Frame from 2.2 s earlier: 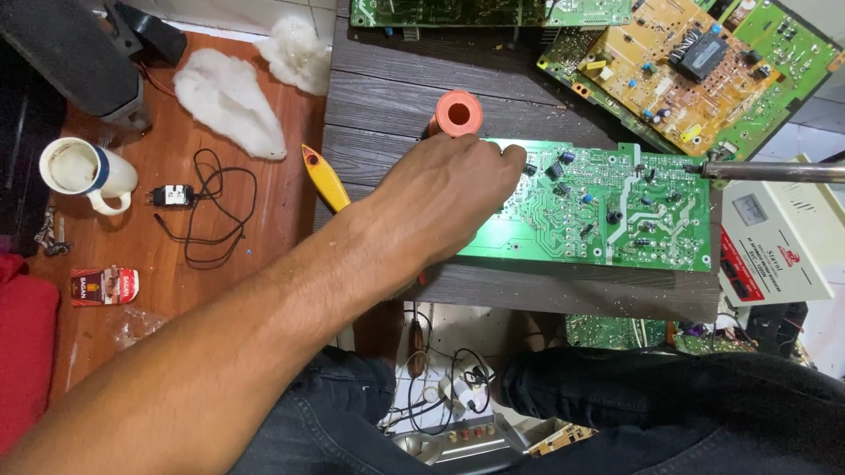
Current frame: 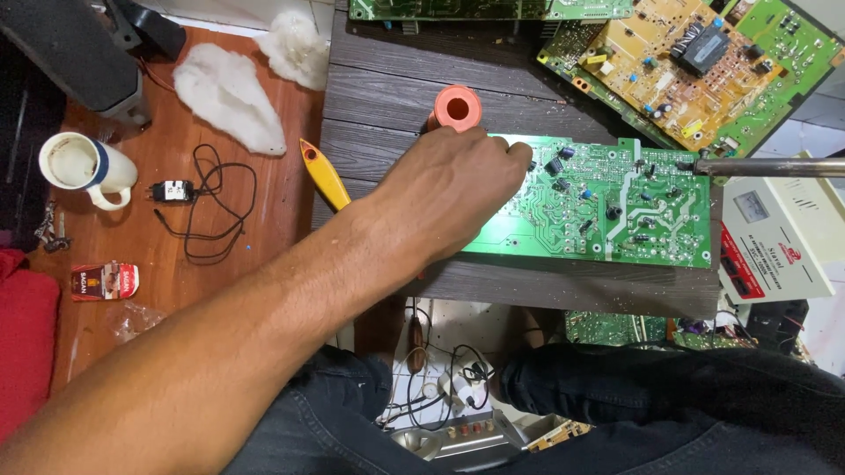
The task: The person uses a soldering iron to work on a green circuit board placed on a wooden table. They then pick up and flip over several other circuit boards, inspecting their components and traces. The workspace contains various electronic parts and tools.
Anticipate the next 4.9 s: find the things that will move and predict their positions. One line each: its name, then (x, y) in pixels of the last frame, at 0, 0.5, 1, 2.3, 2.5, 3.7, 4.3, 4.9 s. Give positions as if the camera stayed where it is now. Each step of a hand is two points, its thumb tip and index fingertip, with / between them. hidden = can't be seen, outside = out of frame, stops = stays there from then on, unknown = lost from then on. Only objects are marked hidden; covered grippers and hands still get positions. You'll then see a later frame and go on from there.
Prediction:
long green circuit board: (581, 201) (575, 203) (595, 217) (617, 230) (626, 233) (592, 243) (602, 240) (599, 237)
left hand: (469, 181)/(493, 183) (426, 125)/(466, 141) (439, 166)/(471, 176) (456, 204)/(470, 211) (501, 215)/(481, 202) (565, 246)/(520, 200) (568, 226)/(549, 188) (565, 220)/(549, 176)

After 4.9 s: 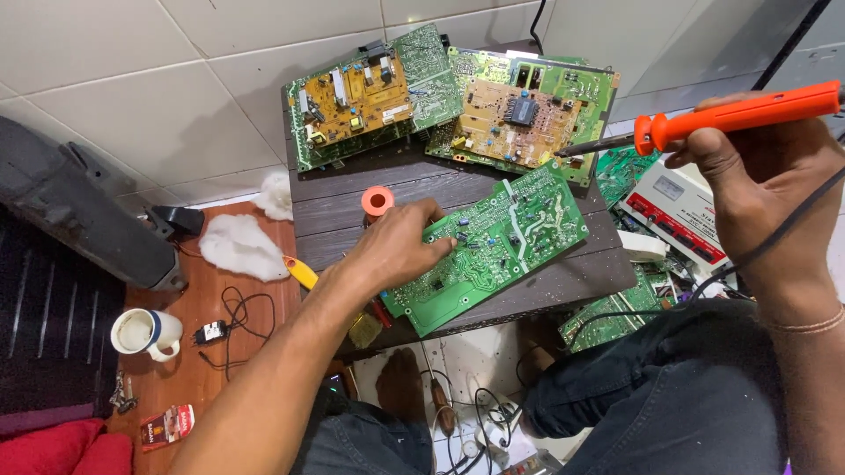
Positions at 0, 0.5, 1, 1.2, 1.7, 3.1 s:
long green circuit board: (483, 248) (479, 251) (479, 253) (478, 253) (484, 242) (466, 238)
orange-handled soldering iron: (702, 124) (695, 121) (696, 117) (697, 116) (705, 113) (497, 384)
left hand: (454, 245)/(442, 221) (444, 239)/(446, 227) (445, 240)/(448, 231) (442, 238)/(444, 229) (439, 225)/(441, 209) (407, 224)/(415, 214)
right hand: (689, 119)/(687, 124) (684, 116)/(685, 121) (681, 115)/(689, 108) (679, 113)/(687, 110) (689, 109)/(697, 110) (516, 389)/(507, 391)

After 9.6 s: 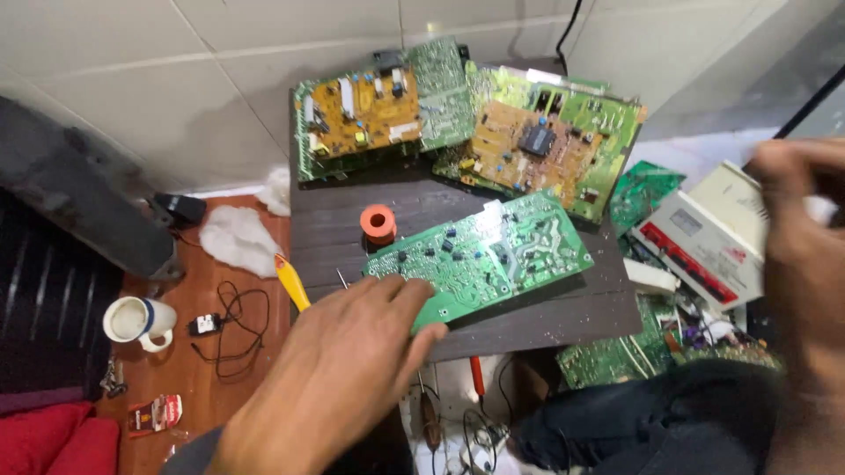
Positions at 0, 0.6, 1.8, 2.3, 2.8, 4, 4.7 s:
long green circuit board: (478, 260) (478, 260) (478, 260) (478, 260) (482, 259) (492, 255) (491, 231)
left hand: (439, 333)/(422, 309) (374, 256)/(355, 244) (388, 218)/(372, 206) (385, 218)/(367, 193) (458, 291)/(419, 244) (445, 261)/(405, 243) (437, 232)/(415, 201)
right hand: (773, 153)/(767, 167) (601, 199)/(608, 200) (536, 191)/(541, 196) (561, 205)/(564, 212) (557, 229)/(575, 251) (560, 230)/(598, 236) (570, 226)/(590, 240)

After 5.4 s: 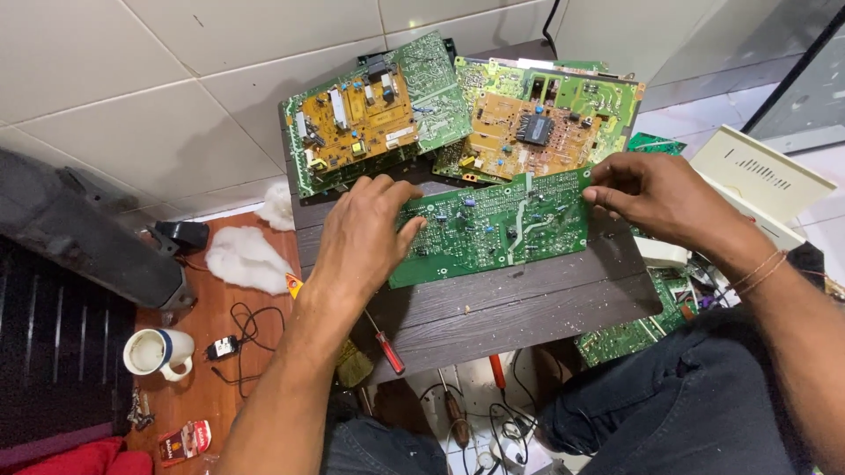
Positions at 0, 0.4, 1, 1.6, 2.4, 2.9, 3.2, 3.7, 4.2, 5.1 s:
left hand: (421, 227)/(416, 193) (418, 227)/(414, 193) (401, 219)/(409, 207) (408, 212)/(403, 198) (391, 200)/(385, 195) (390, 200)/(384, 200) (362, 183)/(359, 185) (319, 167)/(302, 147) (311, 162)/(307, 160) (309, 170)/(318, 172)
right hand: (587, 196)/(586, 193) (591, 196)/(587, 192) (588, 200)/(583, 196) (584, 202)/(583, 200) (579, 224)/(593, 229) (576, 225)/(585, 233) (578, 226)/(580, 213) (581, 229)/(581, 219) (579, 228)/(587, 231) (577, 220)/(582, 221)

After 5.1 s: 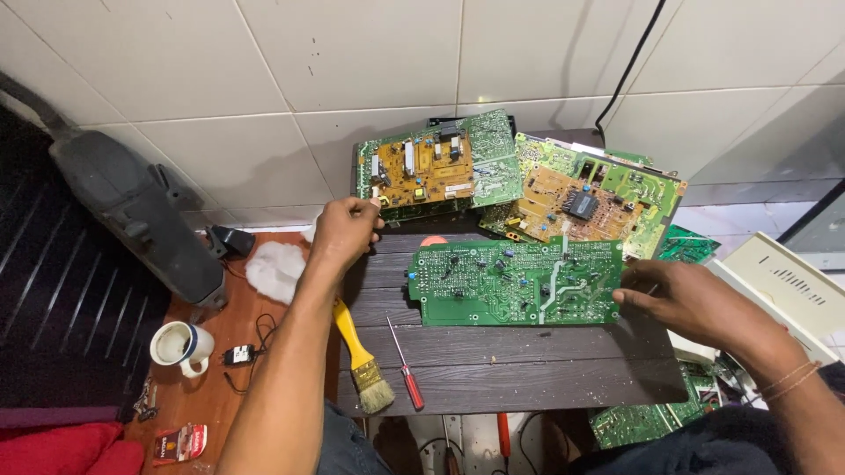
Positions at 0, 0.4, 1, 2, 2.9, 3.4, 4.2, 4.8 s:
left hand: (375, 205)/(381, 209) (379, 202)/(382, 211) (384, 201)/(387, 231) (444, 242)/(428, 247) (443, 239)/(404, 275) (439, 242)/(405, 281) (440, 244)/(401, 276) (428, 235)/(394, 268)
right hand: (613, 295)/(616, 297) (610, 272)/(625, 271) (571, 264)/(578, 240) (573, 313)/(581, 301) (618, 301)/(626, 299) (609, 295)/(620, 314) (600, 294)/(619, 312) (598, 272)/(614, 291)

